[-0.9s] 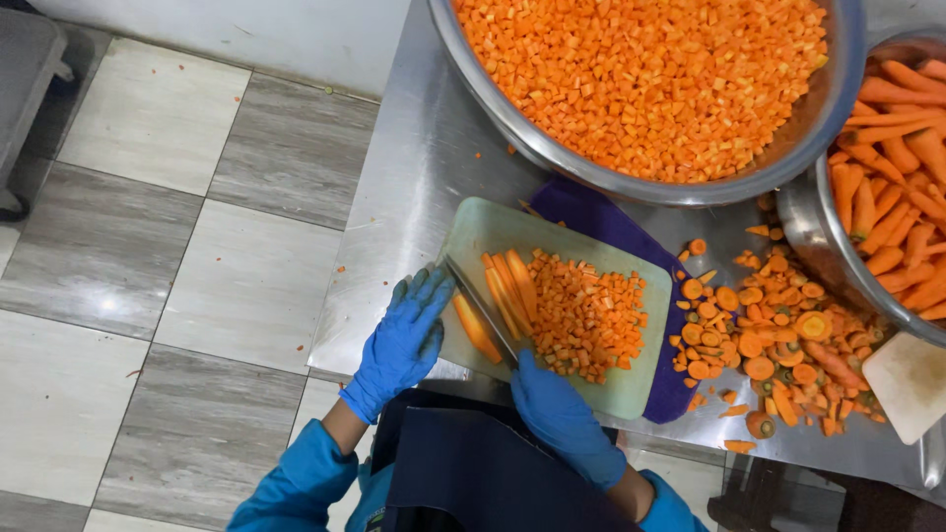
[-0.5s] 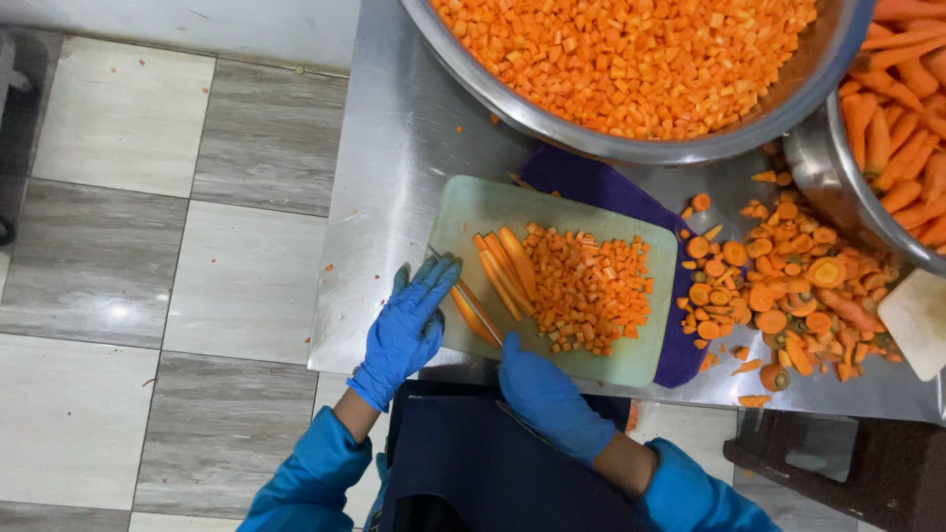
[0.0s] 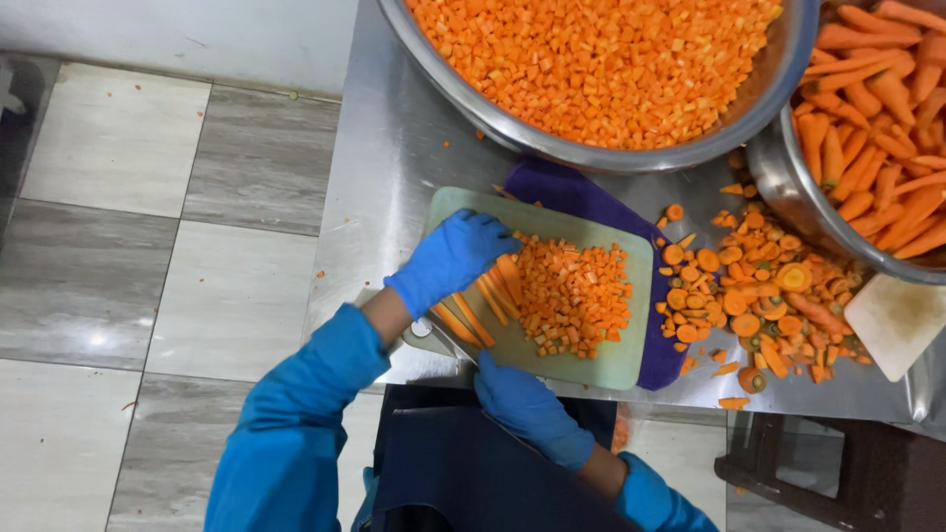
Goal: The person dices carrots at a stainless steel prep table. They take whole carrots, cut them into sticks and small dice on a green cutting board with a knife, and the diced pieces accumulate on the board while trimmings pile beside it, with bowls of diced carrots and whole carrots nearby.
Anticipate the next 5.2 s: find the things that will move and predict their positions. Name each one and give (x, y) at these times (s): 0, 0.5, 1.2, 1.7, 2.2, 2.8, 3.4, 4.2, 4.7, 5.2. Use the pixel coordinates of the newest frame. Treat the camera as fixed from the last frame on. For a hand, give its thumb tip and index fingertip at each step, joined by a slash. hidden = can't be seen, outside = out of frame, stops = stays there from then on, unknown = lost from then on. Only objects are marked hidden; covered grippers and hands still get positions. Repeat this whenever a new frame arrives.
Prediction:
kitchen knife: (455, 344) (481, 305) (465, 320) (474, 286) (585, 305) (547, 310) (487, 276) (483, 261) (493, 261) (485, 278)
bunch of carrot sticks: (500, 285) (492, 275) (492, 275) (492, 275) (489, 290) (476, 301) (459, 317) (464, 306) (467, 303) (461, 308)
lengthwise carrot slice: (454, 324) (456, 322) (460, 319) (459, 302) hidden hidden hidden hidden hidden hidden
left hand: (498, 260)/(524, 243) (446, 294)/(478, 285) (425, 316)/(446, 272) (441, 297)/(446, 254) (467, 314)/(505, 274) (475, 311)/(478, 270) (473, 311)/(453, 265) (483, 305)/(469, 273) (484, 309)/(473, 274) (481, 316)/(471, 283)
right hand: (480, 384)/(482, 358) (502, 348)/(509, 332) (498, 367)/(503, 348) (491, 324)/(494, 309) (580, 351)/(580, 338) (549, 362)/(555, 341) (504, 317)/(506, 284) (504, 305)/(508, 295) (504, 305)/(511, 297) (504, 326)/(513, 298)

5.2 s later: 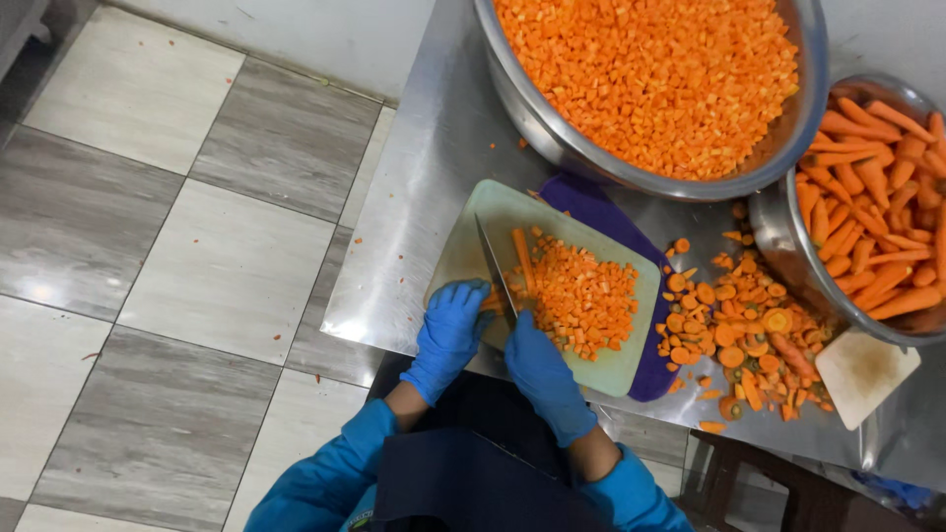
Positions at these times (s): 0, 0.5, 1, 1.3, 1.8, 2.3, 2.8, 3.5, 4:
kitchen knife: (500, 281) (493, 290) (483, 283) (482, 285) (495, 277) (472, 273) (467, 273) (494, 278) (474, 286)
bunch of carrot sticks: (485, 299) (480, 302) (474, 309) (467, 309) stops
left hand: (493, 313)/(491, 280) (485, 315)/(481, 284) (476, 327)/(475, 301) (474, 324)/(471, 301) (469, 330)/(469, 299) (471, 329)/(472, 297) (469, 331)/(467, 296) (482, 319)/(478, 291) (474, 320)/(469, 293)
right hand: (510, 329)/(522, 304) (502, 335)/(510, 323) (493, 338)/(509, 313) (492, 333)/(504, 315) (501, 323)/(518, 305) (480, 330)/(499, 299) (476, 324)/(491, 296) (501, 314)/(518, 298) (488, 342)/(501, 327)

